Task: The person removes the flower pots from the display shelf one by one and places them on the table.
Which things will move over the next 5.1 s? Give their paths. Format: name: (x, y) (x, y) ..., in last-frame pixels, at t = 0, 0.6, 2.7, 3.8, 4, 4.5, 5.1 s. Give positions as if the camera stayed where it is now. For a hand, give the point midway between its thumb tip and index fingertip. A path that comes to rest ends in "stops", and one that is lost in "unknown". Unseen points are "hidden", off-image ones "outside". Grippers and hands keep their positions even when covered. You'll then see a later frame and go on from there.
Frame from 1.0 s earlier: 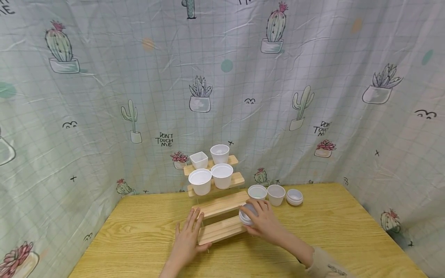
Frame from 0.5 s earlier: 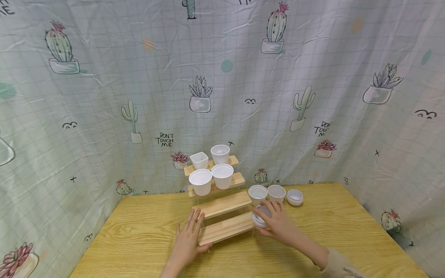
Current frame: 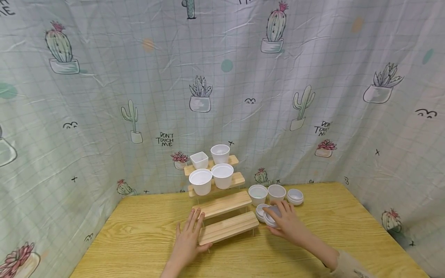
small round white pot: (273, 216) (281, 215) stops
right hand: (264, 218) (271, 216) (274, 212) stops

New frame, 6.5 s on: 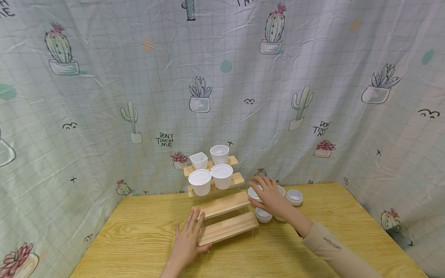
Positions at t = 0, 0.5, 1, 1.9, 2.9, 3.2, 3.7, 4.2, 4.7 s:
right hand: (247, 192) (237, 186) (228, 181) (214, 176) (210, 174) (210, 175) (212, 176) (214, 176) (218, 177)

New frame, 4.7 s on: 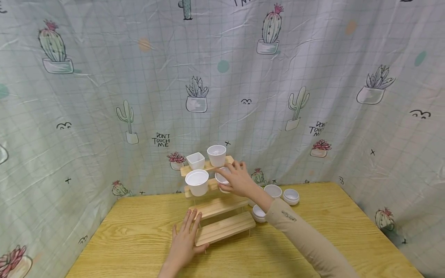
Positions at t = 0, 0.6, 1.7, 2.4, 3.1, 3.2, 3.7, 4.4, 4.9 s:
large round white pot: (225, 178) (229, 181) (242, 193) (257, 207) (277, 214) (280, 215) (289, 215) (298, 214) (301, 212)
right hand: (215, 177) (219, 181) (232, 195) (247, 210) (266, 215) (268, 215) (277, 216) (289, 212) (293, 209)

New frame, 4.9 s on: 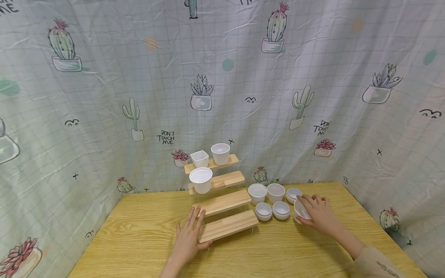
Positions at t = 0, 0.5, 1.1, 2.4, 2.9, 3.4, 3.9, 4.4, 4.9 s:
right hand: (297, 208) (295, 206) (295, 207) (293, 205) (290, 203) (271, 202) (253, 201) (235, 197) (218, 192)

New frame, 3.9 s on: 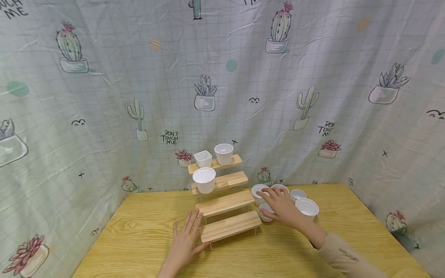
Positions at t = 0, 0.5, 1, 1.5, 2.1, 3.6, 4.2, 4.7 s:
large round white pot: (204, 180) (204, 180) (204, 180) (204, 180) (204, 181) (205, 180) (211, 181) (219, 185)
right hand: (256, 201) (238, 198) (221, 192) (206, 187) (195, 183) (195, 185) (201, 186) (209, 190)

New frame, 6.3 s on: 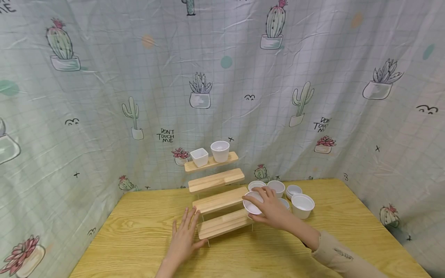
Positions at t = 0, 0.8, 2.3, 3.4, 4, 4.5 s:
large round white pot: (254, 203) (271, 215) (270, 226) stops
right hand: (244, 207) (260, 217) (259, 227) (259, 223) (252, 210) (241, 186)

